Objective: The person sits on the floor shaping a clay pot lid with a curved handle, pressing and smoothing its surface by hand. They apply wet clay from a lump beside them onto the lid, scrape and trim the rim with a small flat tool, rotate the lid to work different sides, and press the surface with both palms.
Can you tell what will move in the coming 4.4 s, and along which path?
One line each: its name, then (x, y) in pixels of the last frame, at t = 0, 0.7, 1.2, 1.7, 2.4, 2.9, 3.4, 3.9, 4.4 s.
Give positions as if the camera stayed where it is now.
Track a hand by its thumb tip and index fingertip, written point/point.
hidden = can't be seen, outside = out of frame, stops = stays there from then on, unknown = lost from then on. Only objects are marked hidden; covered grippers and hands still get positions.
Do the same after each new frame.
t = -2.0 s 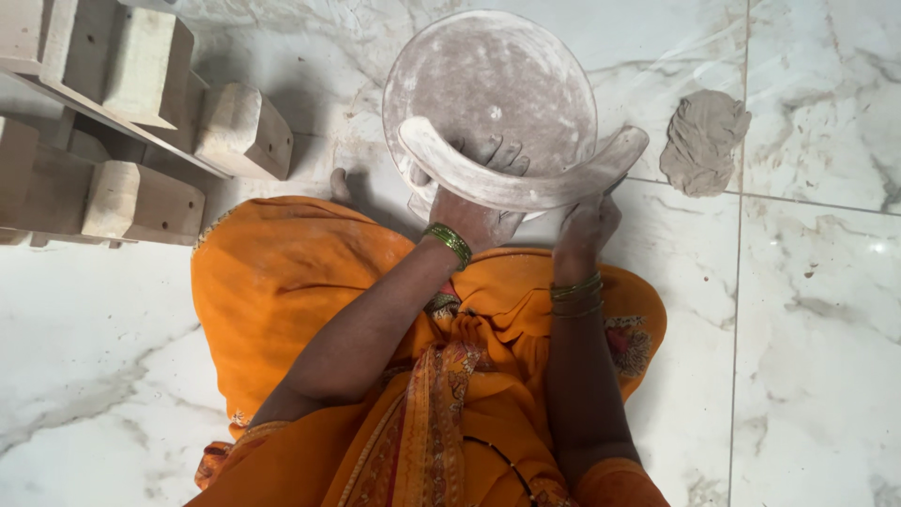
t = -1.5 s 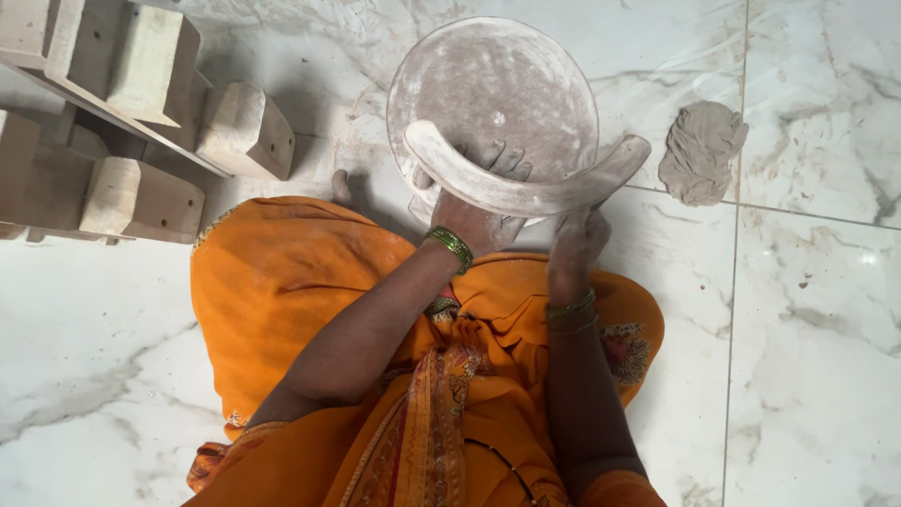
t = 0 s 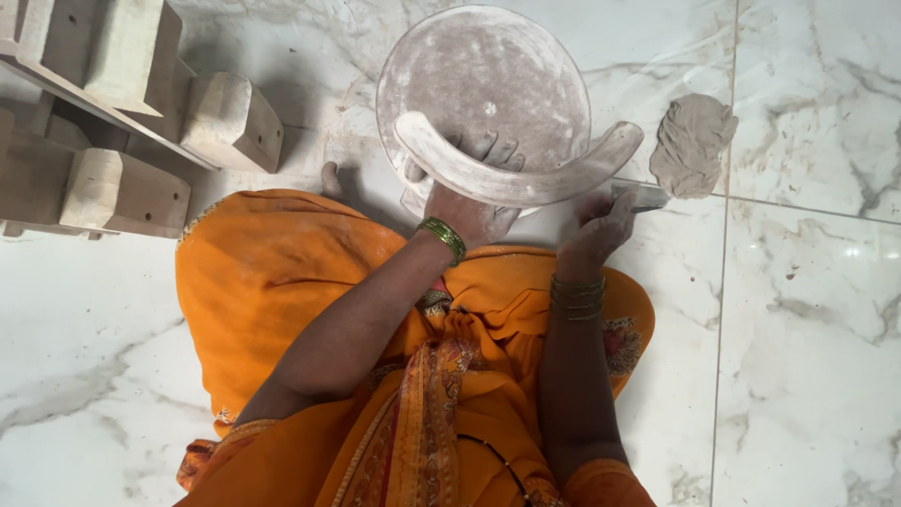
small dusty round chair with curved backrest (lid-like piece): (487, 111) (478, 116) (475, 117) (479, 119) (522, 150) (538, 144) (555, 143) stops
small flat grey sandpaper piece: (641, 197) (588, 189) (550, 172) (485, 207) (496, 203) (491, 202) hidden hidden hidden
left hand: (520, 205)/(518, 162) (429, 172)/(412, 117) (409, 175)/(358, 138) (385, 119)/(385, 78) (424, 120)/(393, 77) (466, 189)/(448, 145) (459, 146)/(482, 161) (460, 149)/(486, 173) (459, 152)/(476, 180)
right hand: (637, 192)/(610, 203) (568, 204)/(552, 235) (541, 192)/(539, 191) (483, 219)/(492, 219) (499, 210)/(500, 204) (499, 187)/(492, 185) (503, 175)/(513, 196) (500, 169)/(500, 182) (501, 167)/(498, 179)

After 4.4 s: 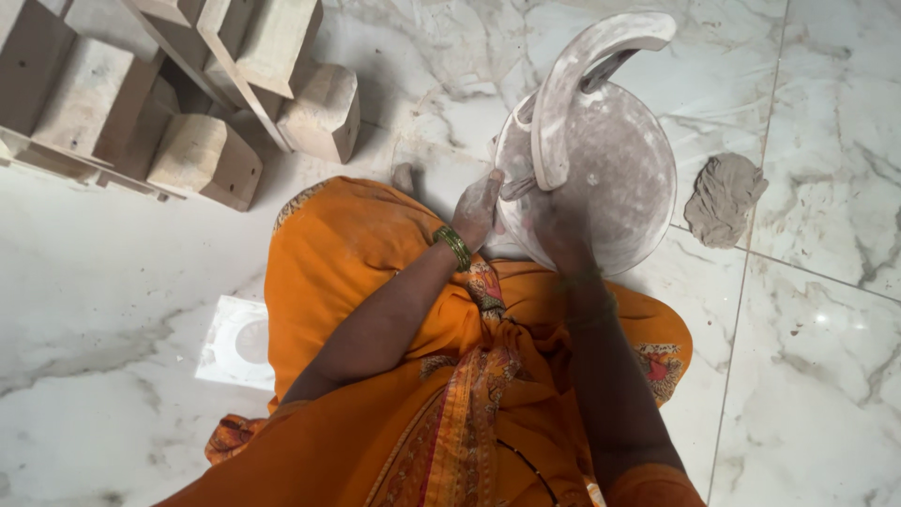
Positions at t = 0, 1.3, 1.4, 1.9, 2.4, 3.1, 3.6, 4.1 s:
small dusty round chair with curved backrest (lid-like piece): (588, 176) (587, 170) (588, 171) (590, 175) (588, 176) (566, 171) (559, 168) (550, 176)
small flat grey sandpaper piece: hidden (505, 212) (492, 200) (487, 211) (493, 212) (599, 196) (519, 202) (421, 209)
left hand: (498, 171)/(507, 200) (464, 150)/(499, 137) (464, 151)/(506, 142) (461, 155)/(508, 153) (460, 155)/(505, 158) (420, 184)/(449, 185) (523, 262)/(530, 234) (424, 216)/(428, 213)
right hand: (535, 191)/(530, 202) (526, 220)/(519, 208) (519, 208)/(509, 198) (513, 213)/(499, 202) (517, 214)/(507, 203) (603, 209)/(606, 205) (537, 243)/(540, 239) (629, 237)/(657, 220)

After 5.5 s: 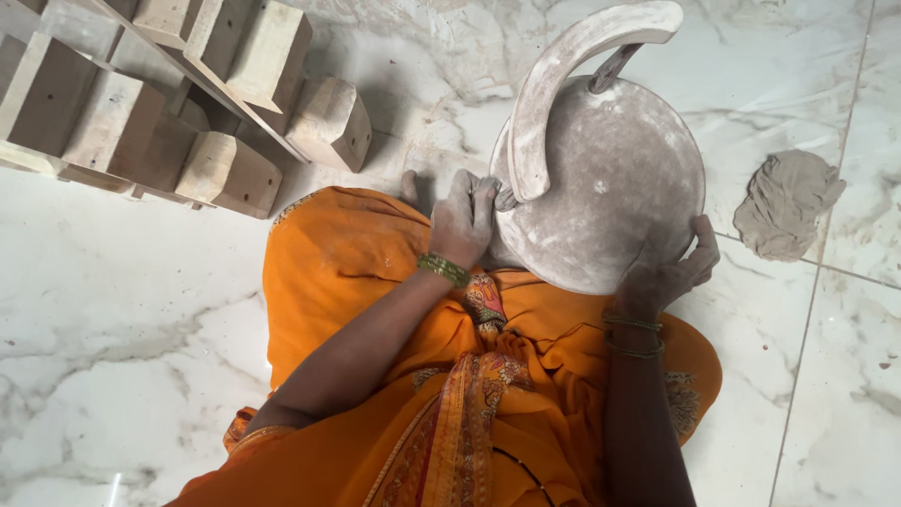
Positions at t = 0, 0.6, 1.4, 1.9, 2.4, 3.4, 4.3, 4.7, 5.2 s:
small flat grey sandpaper piece: (491, 190) (493, 186) (493, 170) (492, 167) (498, 164) (496, 179) (494, 181) (510, 171) (492, 185)
left hand: (492, 184)/(480, 195) (495, 179)/(480, 202) (488, 160)/(485, 172) (490, 156)/(484, 169) (494, 152)/(488, 170) (493, 168)/(481, 188) (493, 169)/(490, 181) (504, 154)/(498, 168) (492, 161)/(489, 180)
right hand: (655, 218)/(698, 220) (653, 222)/(700, 220) (652, 225)/(724, 220) (653, 223)/(719, 220) (653, 227)/(719, 222) (648, 226)/(712, 220) stops

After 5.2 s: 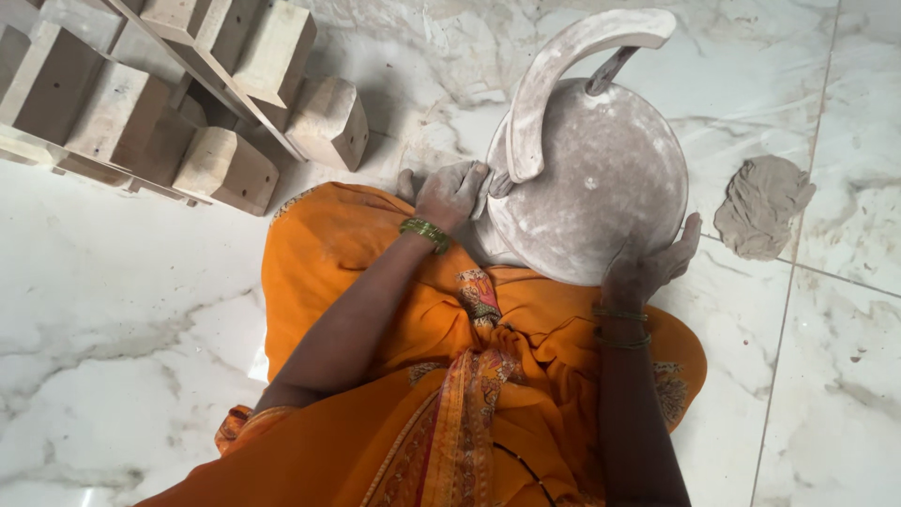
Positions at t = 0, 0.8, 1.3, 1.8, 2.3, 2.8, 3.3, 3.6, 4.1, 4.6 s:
small dusty round chair with curved backrest (lid-like piece): (588, 180) (594, 178) (601, 174) (608, 170) (625, 188) (622, 194) (576, 158) (582, 150) stops
small flat grey sandpaper piece: (483, 189) (507, 174) (506, 174) (474, 166) (510, 196) (493, 206) (462, 152) (494, 191) (524, 215) (827, 235)
left hand: (483, 166)/(480, 184) (501, 161)/(498, 174) (500, 157)/(499, 170) (467, 134)/(476, 136) (505, 183)/(529, 177) (489, 189)/(513, 188) (445, 132)/(460, 115) (502, 184)/(478, 194) (523, 224)/(519, 217) (507, 191)/(507, 190)
right hand: (638, 227)/(697, 220) (640, 224)/(699, 217) (642, 224)/(697, 216) (654, 222)/(711, 218) (695, 241)/(731, 230) (688, 253)/(713, 243) (609, 236)/(650, 215) (505, 253)/(552, 208) (570, 218)/(574, 186) (802, 237)/(823, 193)

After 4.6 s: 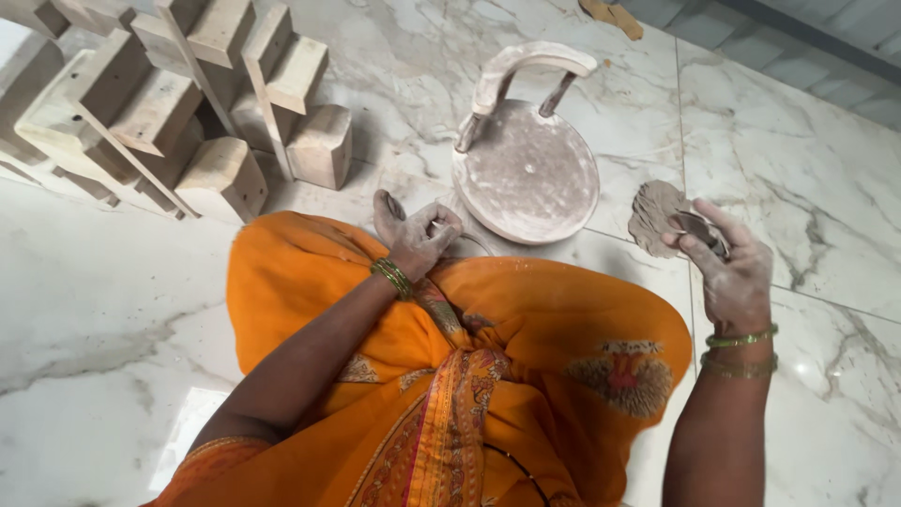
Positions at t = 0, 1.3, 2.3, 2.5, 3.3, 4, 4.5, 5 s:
small dusty round chair with curved backrest (lid-like piece): (528, 166) (550, 190) (512, 206) (511, 211) (507, 210) (514, 206) (496, 215) (501, 210)
small flat grey sandpaper piece: (700, 232) (793, 457) (557, 347) (564, 374) (682, 327) (645, 244) (657, 351) hidden
small green plastic piece: hidden (586, 326) (586, 326) (586, 326) (586, 326) (586, 326) (586, 326) (580, 354)
left hand: (460, 225)/(459, 225) (511, 214)/(504, 221) (436, 229)/(421, 177) (427, 233)/(413, 201) (448, 260)/(416, 215) (462, 248)/(441, 199) (384, 218)/(408, 220) (398, 244)/(409, 260)
right hand: (685, 235)/(691, 203) (650, 359)/(626, 352) (567, 347)/(548, 344) (576, 373)/(552, 361) (696, 330)/(701, 304) (660, 240)/(663, 208) (676, 339)/(648, 333) (578, 369)/(582, 373)

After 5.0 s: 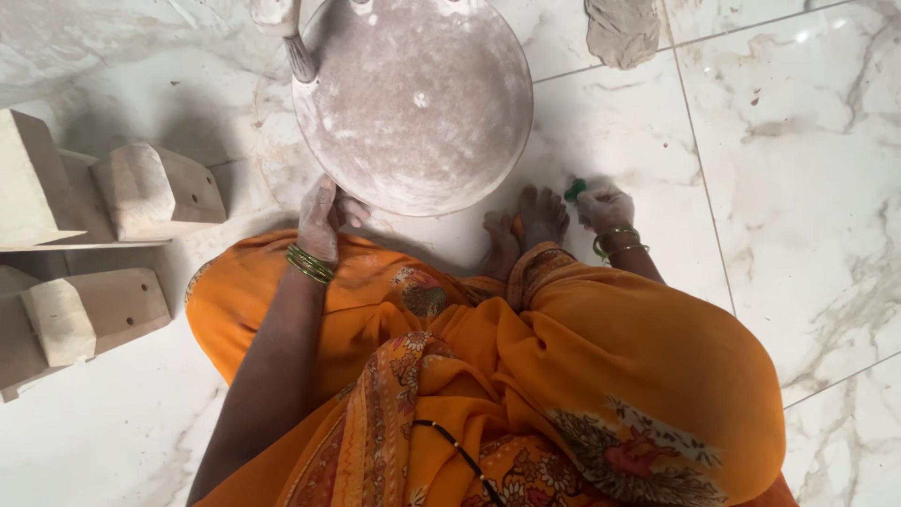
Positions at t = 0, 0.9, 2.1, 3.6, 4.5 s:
small dusty round chair with curved backrest (lid-like piece): (417, 100) (417, 100) (455, 61) (420, 16) (430, 17)
small green plastic piece: (574, 190) (629, 241) hidden hidden hidden
left hand: (333, 177)/(355, 181) (435, 229)/(420, 229) (445, 154)/(453, 156) (400, 130)/(324, 65) (414, 129)/(339, 65)
right hand: (576, 190)/(582, 193) (617, 222)/(637, 221) (662, 145)/(635, 143) (448, 159)/(453, 147) (407, 148)/(411, 130)

